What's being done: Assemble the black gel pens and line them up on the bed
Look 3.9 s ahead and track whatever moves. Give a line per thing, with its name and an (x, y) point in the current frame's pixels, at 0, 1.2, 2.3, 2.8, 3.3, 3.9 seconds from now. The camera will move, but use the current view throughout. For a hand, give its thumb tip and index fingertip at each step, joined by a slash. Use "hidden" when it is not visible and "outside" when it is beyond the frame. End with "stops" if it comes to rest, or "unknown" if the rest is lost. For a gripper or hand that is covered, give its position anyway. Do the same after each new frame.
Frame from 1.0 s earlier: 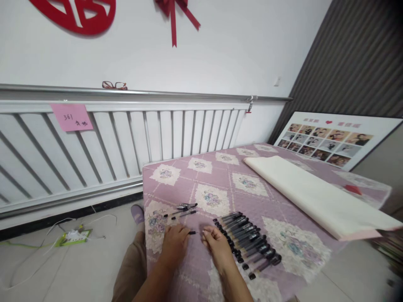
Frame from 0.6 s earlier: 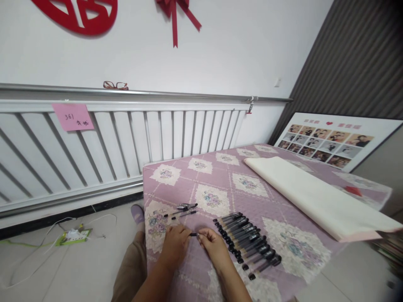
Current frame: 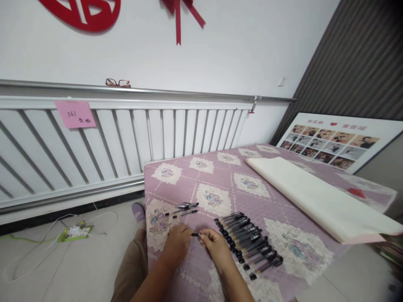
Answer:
black gel pen: (191, 234) (190, 234) (191, 233) (190, 234) (190, 232) (183, 217)
left hand: (189, 235)/(194, 235) (188, 234)/(193, 233) (188, 234)/(193, 232) (188, 234)/(193, 232) (186, 233)/(190, 232) (179, 224)/(183, 218)
right hand: (199, 234)/(199, 236) (198, 234)/(197, 235) (198, 231)/(199, 240) (197, 232)/(197, 237) (201, 227)/(203, 235) (198, 207)/(194, 200)

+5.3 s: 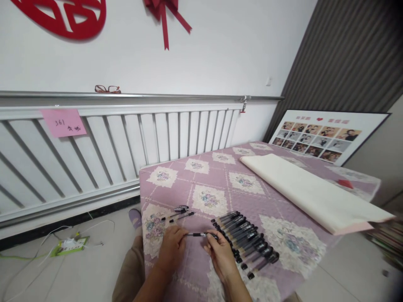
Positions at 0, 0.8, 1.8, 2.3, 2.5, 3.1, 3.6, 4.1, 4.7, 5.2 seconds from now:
black gel pen: (191, 235) (195, 239) (257, 253) (257, 256) stops
black gel pen: (181, 217) (181, 217) (181, 217) (181, 217) (181, 217) (181, 217) (183, 216) (184, 217) (184, 225) (184, 234)
clear pen cap with black clip: (211, 236) (205, 238) (271, 242) (269, 247) (267, 248) stops
left hand: (183, 238)/(190, 233) (186, 242)/(194, 237) (183, 235)/(186, 232) (183, 234)/(186, 232) (183, 234)/(187, 232) (182, 233)/(186, 231) (178, 232)/(183, 225) (177, 230)/(182, 223) (178, 231)/(183, 222) (183, 234)/(189, 234)
right hand: (207, 232)/(208, 232) (201, 235)/(200, 235) (267, 238)/(266, 233) (272, 235)/(266, 230) (267, 234)/(262, 228) (251, 228)/(248, 221) (197, 213)/(192, 211) (193, 213)/(191, 212) (194, 226)/(191, 225) (200, 230)/(195, 225)

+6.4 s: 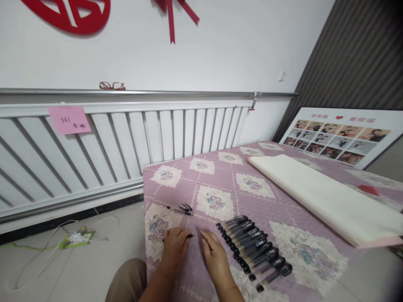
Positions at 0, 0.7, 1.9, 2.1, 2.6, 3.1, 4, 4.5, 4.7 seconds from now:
black gel pen: (183, 237) (186, 239) (185, 239) (185, 239) (184, 239) (185, 239) (186, 240) (187, 239) (191, 236)
left hand: (186, 238)/(192, 233) (186, 240)/(194, 237) (188, 239)/(196, 238) (188, 239)/(195, 239) (189, 241)/(195, 241) (188, 239)/(195, 239) (189, 240)/(196, 238) (188, 238)/(194, 233) (187, 237)/(192, 232)
right hand: (204, 239)/(197, 231) (201, 241)/(193, 233) (198, 242)/(195, 240) (198, 242)/(195, 241) (195, 241)/(195, 248) (197, 241)/(195, 243) (196, 242)/(194, 241) (199, 240)/(197, 240) (204, 236)/(202, 236)

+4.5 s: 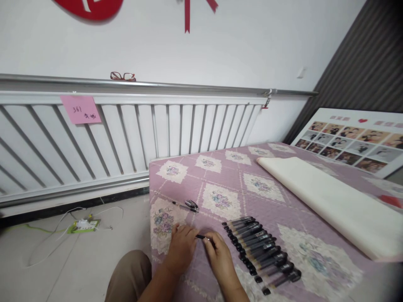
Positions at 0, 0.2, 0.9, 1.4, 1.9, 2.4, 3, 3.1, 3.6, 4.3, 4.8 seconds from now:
black gel pen: (193, 236) (197, 234) (198, 234) (197, 236) (197, 236) (192, 229) (189, 224) stops
clear pen cap with black clip: (193, 204) (193, 204) (193, 204) (193, 204) (193, 204) (193, 204) (193, 204) (193, 204) (193, 203) (193, 204) (205, 201)
left hand: (194, 236)/(200, 231) (192, 234)/(198, 230) (193, 235)/(198, 233) (191, 235)/(196, 236) (194, 235)/(199, 236) (190, 231)/(194, 230) (186, 228)/(190, 226) stops
right hand: (205, 238)/(203, 238) (211, 235)/(208, 235) (212, 234)/(209, 233) (211, 235)/(208, 235) (210, 235)/(208, 235) (212, 234)/(209, 230) (200, 207)/(197, 207) (199, 206)/(197, 207) (196, 205)/(196, 204) (194, 206)/(194, 205) (205, 204)/(204, 206)

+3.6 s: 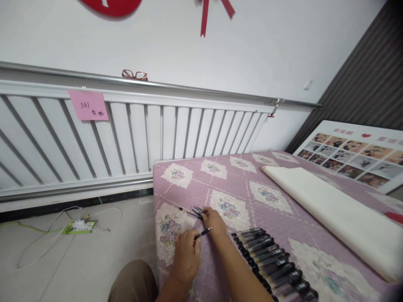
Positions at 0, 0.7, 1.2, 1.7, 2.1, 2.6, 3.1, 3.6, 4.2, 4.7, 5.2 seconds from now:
black gel pen: (199, 235) (199, 235) (199, 235) (200, 237) (202, 239) (201, 239) (203, 243) (204, 246) (205, 246) (213, 253) (302, 297)
clear pen cap with black clip: (201, 211) (201, 212) (216, 210) (228, 243) (231, 248) (226, 248) (218, 249) (214, 249) (215, 251) (227, 253) (330, 294)
left hand: (196, 239)/(200, 237) (196, 240)/(201, 238) (197, 240)/(201, 238) (197, 241)/(203, 237) (196, 242)/(203, 237) (195, 241)/(203, 237) (199, 244)/(206, 240) (200, 247)/(208, 243) (201, 248)/(207, 241) (208, 256)/(210, 249) (200, 244)/(201, 240)
right hand: (204, 214)/(203, 212) (201, 214)/(201, 213) (216, 214)/(213, 216) (233, 248)/(231, 241) (238, 248)/(235, 246) (234, 247)/(229, 245) (224, 249)/(220, 244) (220, 249)/(216, 244) (222, 250)/(218, 244) (227, 253)/(225, 244) (326, 287)/(321, 279)

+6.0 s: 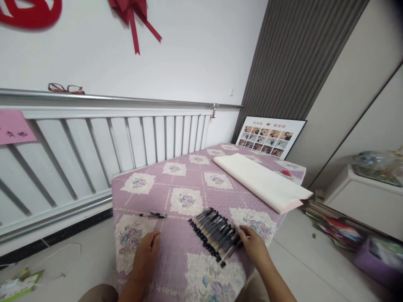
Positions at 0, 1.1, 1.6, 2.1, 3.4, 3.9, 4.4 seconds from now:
black gel pen: (151, 216) (151, 216) (150, 213) (150, 228) (157, 235) (157, 235) (160, 238)
left hand: (157, 236)/(160, 234) (155, 235)/(159, 230) (153, 232)/(159, 227) (152, 233)/(157, 221) (159, 235)/(163, 233) (158, 237)/(164, 233) (161, 239)/(168, 235)
right hand: (239, 229)/(238, 227) (171, 223)/(167, 223) (158, 212)/(160, 211) (164, 226)/(161, 226) (178, 224)/(176, 222) (180, 226)/(180, 227) (176, 231)/(176, 232)

